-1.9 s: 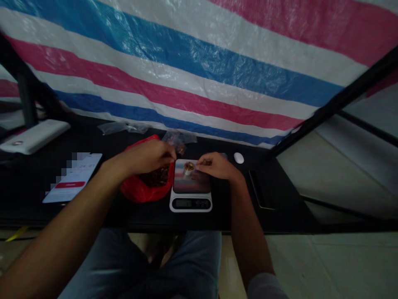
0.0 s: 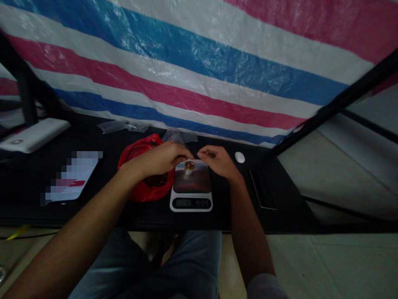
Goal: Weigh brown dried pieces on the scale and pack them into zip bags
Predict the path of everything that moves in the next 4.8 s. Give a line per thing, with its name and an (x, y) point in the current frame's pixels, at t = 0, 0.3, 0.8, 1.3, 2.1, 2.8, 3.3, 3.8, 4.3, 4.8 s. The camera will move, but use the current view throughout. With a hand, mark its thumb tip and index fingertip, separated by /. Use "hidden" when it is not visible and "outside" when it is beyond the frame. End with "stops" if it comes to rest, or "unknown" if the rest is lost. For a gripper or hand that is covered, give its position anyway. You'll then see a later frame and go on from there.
left hand: (186, 158)/(195, 163) (158, 170)/(161, 172) (157, 165)/(164, 168) (189, 161)/(194, 164) (189, 162)/(194, 166) (189, 159)/(197, 163) (196, 161)/(203, 161) (194, 161)/(202, 159) (194, 161)/(202, 157) (193, 165)/(201, 160)
right hand: (198, 154)/(196, 158) (198, 154)/(197, 158) (197, 154)/(197, 158) (198, 154)/(197, 158) (198, 155)/(196, 159) (214, 171)/(214, 171) (208, 162)/(205, 162) (197, 167)/(194, 165) (196, 175)/(195, 174) (199, 175)/(196, 176)

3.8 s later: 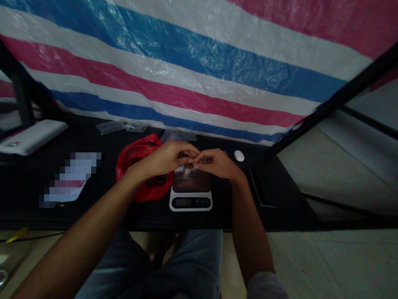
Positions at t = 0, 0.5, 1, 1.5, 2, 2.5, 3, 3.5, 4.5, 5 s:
left hand: (193, 160)/(201, 158) (193, 160)/(200, 156) (192, 165)/(200, 159) (179, 168)/(180, 170) (165, 188)/(167, 194) (167, 182)/(169, 186) (184, 156)/(185, 161) (182, 150)/(184, 156) (178, 156)/(183, 163) (178, 154)/(182, 158)
right hand: (196, 166)/(193, 165) (196, 174)/(194, 174) (198, 174)/(195, 175) (191, 162)/(189, 163) (195, 169)/(192, 169) (197, 165)/(196, 166) (189, 169)/(189, 169) (190, 166)/(189, 167) (192, 156)/(190, 158) (189, 157)/(187, 162)

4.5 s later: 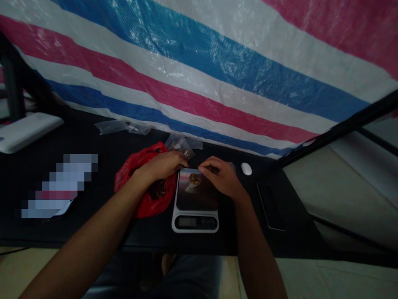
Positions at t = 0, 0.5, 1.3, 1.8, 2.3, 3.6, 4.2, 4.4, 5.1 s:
small clear plastic cup: (194, 181) (194, 181) (194, 181) (194, 181) (194, 181) (194, 181) (206, 170) stops
small clear zip bag: hidden hidden hidden hidden (185, 150) (177, 145) (188, 165) (188, 166) (190, 168)
left hand: (183, 165)/(188, 172) (184, 163)/(187, 167) (191, 174)/(196, 175) (193, 175)/(198, 177) (182, 155)/(190, 154) (179, 132)/(174, 136) (192, 175)/(196, 150) (195, 179)/(199, 151) (199, 180)/(202, 150)
right hand: (200, 168)/(198, 171) (197, 170)/(195, 176) (198, 169)/(197, 177) (199, 169)/(196, 174) (199, 167)/(194, 168) (195, 192)/(192, 175) (205, 176)/(201, 164) stops

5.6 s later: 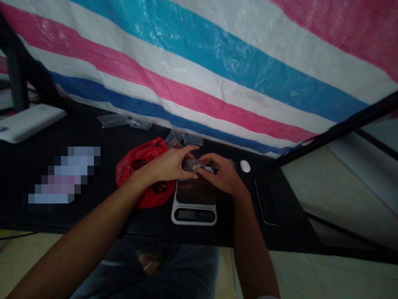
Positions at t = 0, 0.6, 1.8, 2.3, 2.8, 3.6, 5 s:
small clear plastic cup: (204, 166) (203, 160) (193, 182) stops
small clear zip bag: (190, 164) (194, 160) (180, 146) (188, 152) (192, 158) (197, 152) (200, 164)
left hand: (196, 177)/(201, 149) (203, 170)/(203, 140) (192, 142)/(188, 141) (197, 159)/(195, 153) (201, 168)/(199, 162) (197, 152)/(199, 151) (201, 157)/(201, 158)
right hand: (199, 170)/(197, 162) (199, 161)/(200, 149) (195, 175)/(193, 167) (196, 168)/(196, 169) (204, 156)/(199, 156) (208, 154)/(208, 157) (203, 158)/(203, 160)

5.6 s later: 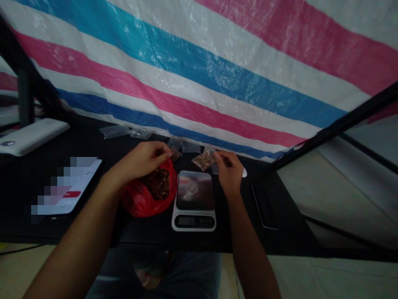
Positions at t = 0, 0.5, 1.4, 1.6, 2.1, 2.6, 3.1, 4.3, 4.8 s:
small clear zip bag: (204, 159) (195, 150) stops
left hand: (174, 155)/(173, 159) (145, 164)/(143, 161) (155, 185)/(164, 179) (156, 180)/(161, 181) (173, 174)/(180, 175) (192, 186)/(200, 192) (198, 184)/(205, 192) (158, 180)/(166, 175) (161, 180)/(166, 182)
right hand: (215, 154)/(213, 155) (203, 161)/(199, 160) (205, 161)/(201, 160) (205, 161)/(201, 161) (204, 162)/(200, 161) (206, 161)/(202, 161) (205, 188)/(203, 186) (200, 169)/(197, 172) (199, 170)/(195, 173)

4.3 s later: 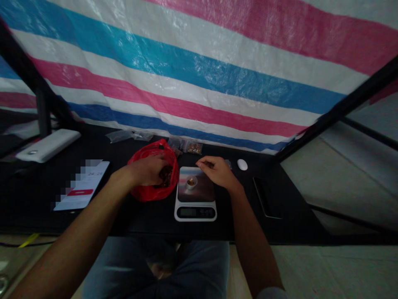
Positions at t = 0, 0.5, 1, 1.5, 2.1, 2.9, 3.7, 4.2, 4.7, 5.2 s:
left hand: (160, 177)/(168, 172) (163, 176)/(168, 179) (188, 175)/(192, 179) (190, 181)/(195, 186) (189, 173)/(196, 178) (166, 183)/(172, 180) (177, 173)/(183, 173) (190, 181)/(197, 186) (191, 179)/(195, 178) (178, 182)/(182, 185)
right hand: (198, 164)/(195, 167) (198, 165)/(194, 168) (199, 164)/(195, 167) (202, 166)/(198, 168) (207, 190)/(206, 192) (195, 169)/(192, 172) stops

